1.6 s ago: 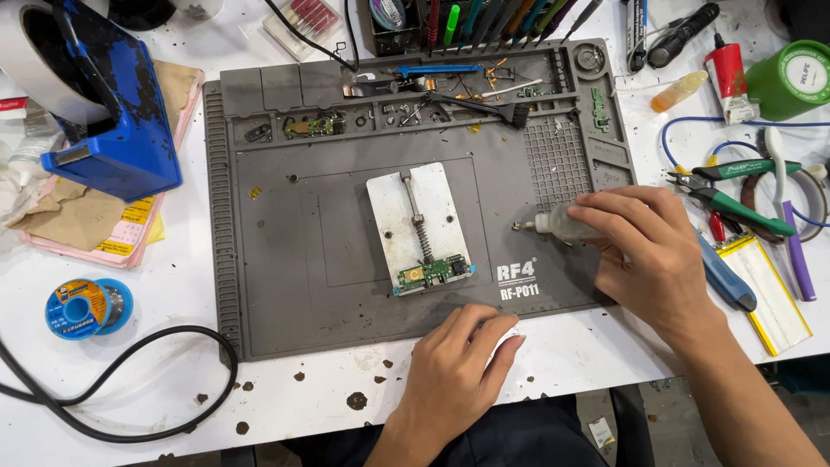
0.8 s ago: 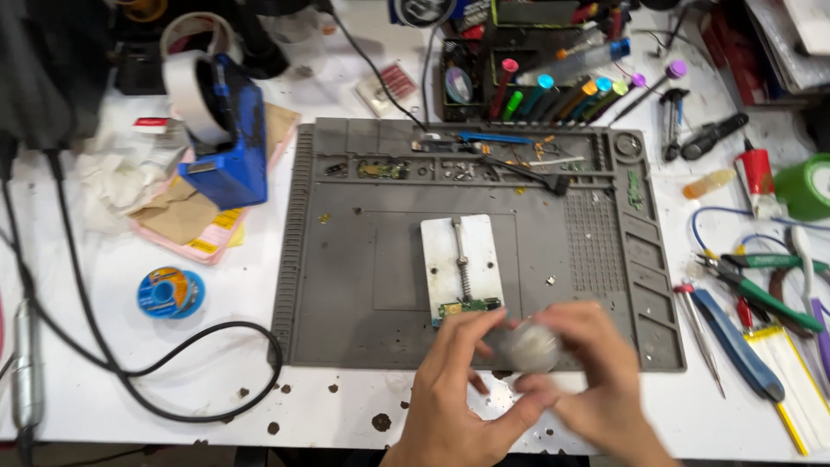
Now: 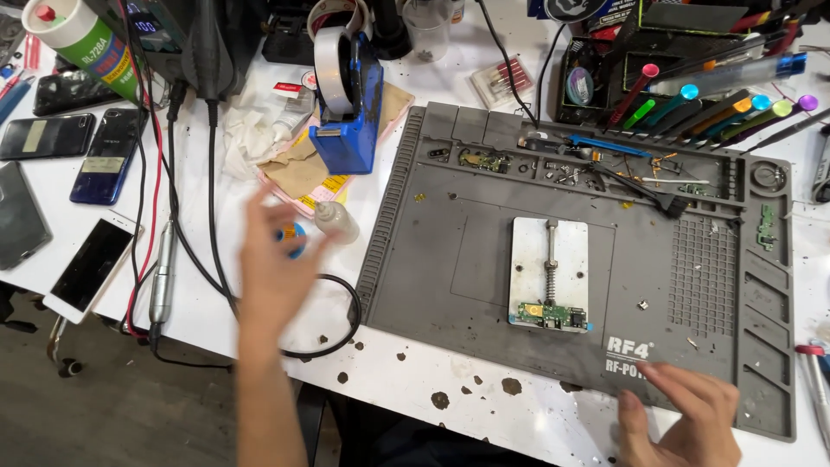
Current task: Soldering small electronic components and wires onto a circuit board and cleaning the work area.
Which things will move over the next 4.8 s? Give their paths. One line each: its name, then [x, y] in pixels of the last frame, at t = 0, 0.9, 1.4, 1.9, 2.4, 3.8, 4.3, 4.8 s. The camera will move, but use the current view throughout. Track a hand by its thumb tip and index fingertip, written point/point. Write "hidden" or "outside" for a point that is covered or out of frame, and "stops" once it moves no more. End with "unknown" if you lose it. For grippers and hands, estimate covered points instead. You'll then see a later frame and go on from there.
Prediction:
crumpled white tissue: [245, 140] [527, 413] [639, 308] [665, 326] [645, 385] [609, 395] [598, 381] [595, 378]
tiny metal USB connector: [643, 305] [643, 305] hidden hidden hidden hidden [595, 403] [584, 391]
right hand: [626, 384]/[650, 369] [569, 464]/[635, 431] [657, 311]/[658, 289] [669, 319]/[669, 316] [612, 374]/[635, 366] [621, 408]/[624, 405] [620, 389]/[639, 393] [626, 407]/[607, 394]

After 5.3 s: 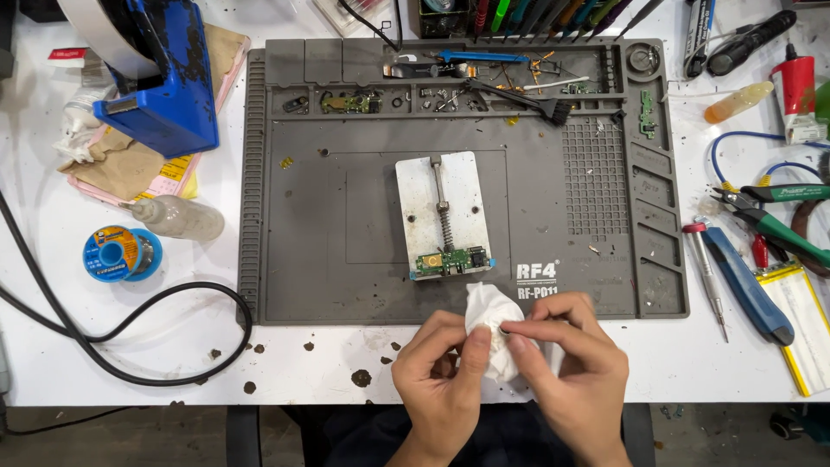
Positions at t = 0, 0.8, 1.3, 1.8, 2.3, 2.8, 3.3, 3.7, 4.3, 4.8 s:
crumpled white tissue: [495, 327] [330, 263] [347, 258] stops
tiny metal USB connector: [504, 332] [538, 328] [530, 383] [527, 384] [523, 391] [522, 394] [516, 364] stops
left hand: [484, 328]/[487, 353] [321, 275]/[293, 269] [526, 386]/[518, 368] [520, 385]/[517, 373] [514, 380]/[513, 377] [507, 361]/[512, 382] [489, 343]/[506, 358] [484, 341]/[502, 352] [491, 355]/[499, 354] [506, 361]/[497, 357]
right hand: [512, 334]/[506, 322] [545, 328]/[547, 344] [545, 381]/[538, 387] [539, 384]/[527, 391] [534, 392]/[523, 396] [531, 390]/[520, 391] [529, 364]/[513, 363] [524, 362]/[512, 360] [523, 363]/[515, 364] [524, 363]/[516, 374]

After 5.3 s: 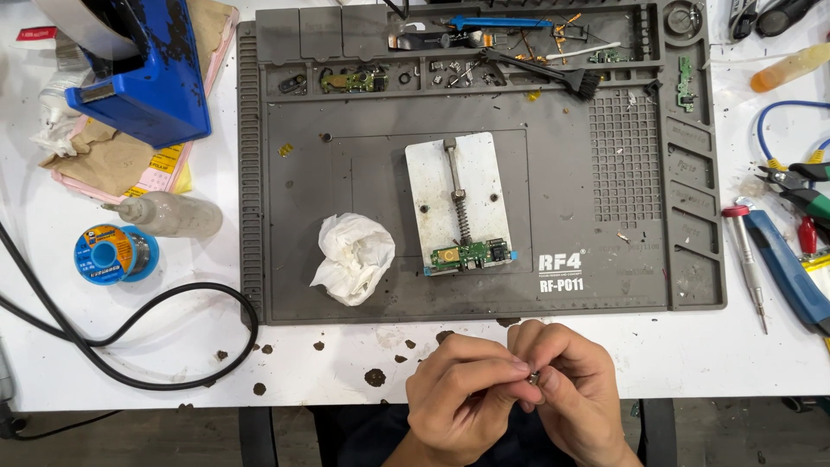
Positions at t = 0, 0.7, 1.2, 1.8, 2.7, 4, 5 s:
tiny metal USB connector: [533, 377] [535, 380] [530, 368] [527, 370] [524, 364] [530, 346] [531, 235]
left hand: [526, 377]/[522, 368] [532, 377]/[521, 368] [520, 376]/[517, 362] [520, 375]/[512, 366] [521, 367]/[512, 359] [504, 346]/[519, 341] [442, 279]/[449, 148]
right hand: [544, 370]/[532, 380] [550, 378]/[539, 377] [535, 368]/[532, 361] [535, 371]/[531, 369] [531, 365]/[528, 362] [538, 346]/[523, 343] [539, 245]/[528, 237]

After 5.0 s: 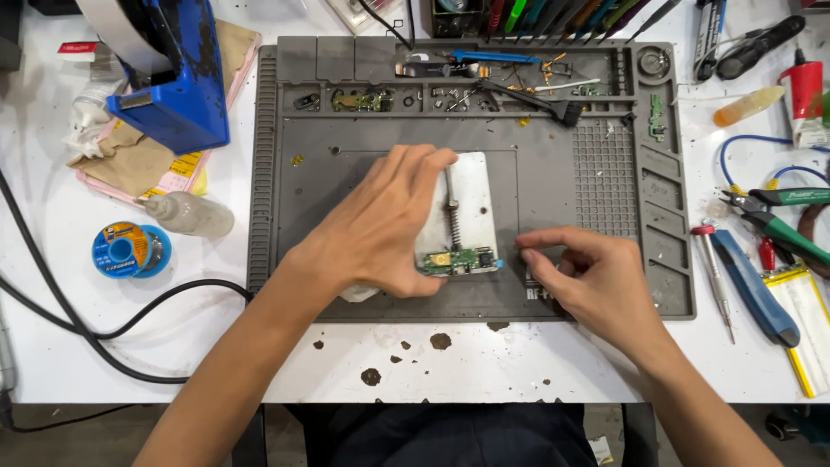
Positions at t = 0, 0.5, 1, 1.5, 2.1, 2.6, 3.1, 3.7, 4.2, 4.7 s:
crumpled white tissue: [358, 293] [358, 293] [358, 293] [308, 279] [442, 332] [366, 177] [314, 18] outside stops
tiny metal USB connector: [520, 246] [468, 228] stops
metal PCB holder with green circuit board: [455, 214] [386, 215] stops
left hand: [438, 286]/[448, 165] [374, 284]/[382, 176] [454, 228]/[431, 229] [307, 280]/[302, 274] [423, 335]/[430, 300] [356, 204]/[353, 171] [336, 14]/[323, 7] outside outside outside
right hand: [527, 256]/[517, 248] [476, 230]/[468, 226] [537, 195]/[523, 189] [509, 240]/[498, 228] [483, 317]/[473, 293] [482, 301]/[468, 282] [493, 281]/[478, 272] [499, 274]/[486, 265] [503, 256]/[492, 248] [500, 261]/[490, 254]

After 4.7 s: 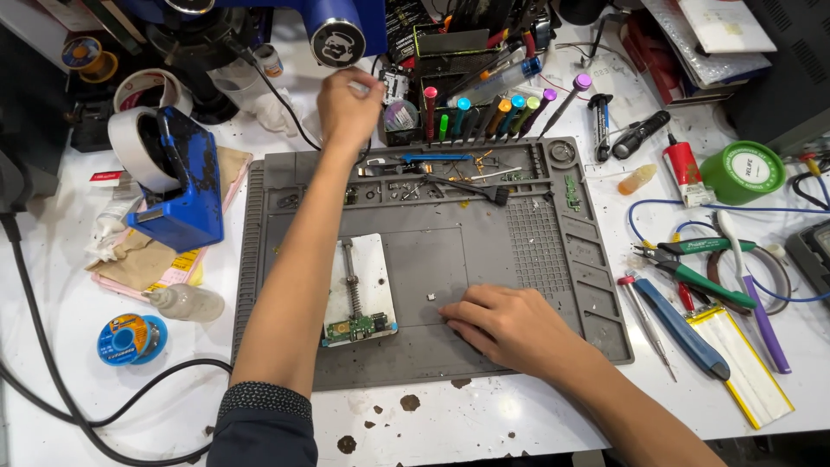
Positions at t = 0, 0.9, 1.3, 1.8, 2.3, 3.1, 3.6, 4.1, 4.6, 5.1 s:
small round desoldering wick spool: [399, 117] [415, 251] [386, 266] [403, 268] [427, 292] [429, 303] [419, 307] [402, 300] [396, 300] [395, 298]
green-handled flush cutters: [686, 262] [698, 251] [703, 246] [593, 246] [494, 272] [527, 283] [504, 287] [482, 291] [477, 302] [477, 301]
left hand: [381, 86]/[376, 86] [420, 240]/[407, 235] [403, 263]/[409, 255] [416, 268]/[406, 251] [439, 293]/[431, 276] [435, 292]/[424, 303] [442, 287]/[448, 293] [431, 275]/[430, 289] stops
right hand: [454, 320]/[446, 314] [599, 256]/[601, 220] [683, 246]/[698, 211] [568, 246]/[561, 207] [449, 284]/[456, 267] [484, 272]/[487, 282] [471, 280]/[467, 288] [476, 297]/[452, 285] [457, 303]/[450, 285] [454, 304]/[444, 281]

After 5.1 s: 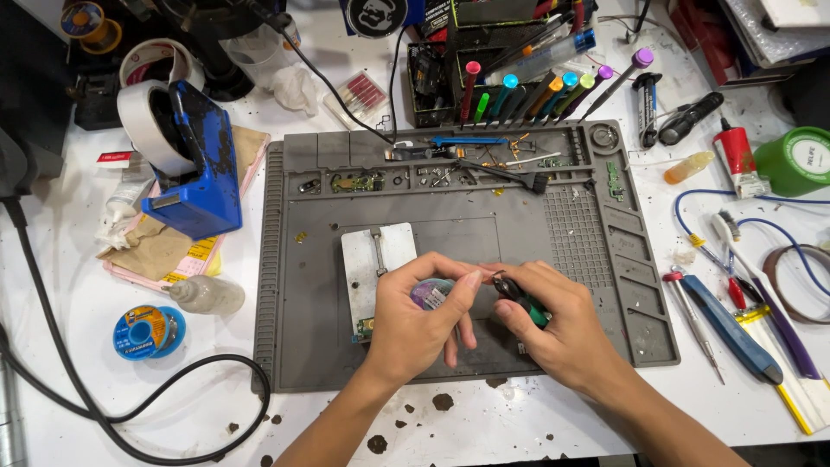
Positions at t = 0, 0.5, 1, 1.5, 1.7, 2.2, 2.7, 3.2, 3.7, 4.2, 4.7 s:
green-handled flush cutters: [520, 298] [519, 300] [522, 304] [526, 307] [524, 306] [523, 310] [526, 309] [804, 279] [780, 266] [755, 253] [729, 272]
left hand: [478, 276]/[474, 294] [480, 279]/[473, 297] [485, 285]/[482, 300] [489, 287]/[484, 299] [486, 289]/[486, 297] [484, 292]/[485, 298] [488, 298]/[489, 303] [489, 290]/[489, 309] [474, 276]/[474, 298] [476, 275]/[476, 288] [479, 279]/[482, 289]
right hand: [498, 302]/[484, 276] [499, 302]/[484, 277] [502, 309]/[499, 284] [508, 304]/[499, 309] [507, 300]/[499, 321] [504, 301]/[492, 318] [510, 305]/[499, 313] [821, 255]/[808, 243] unknown

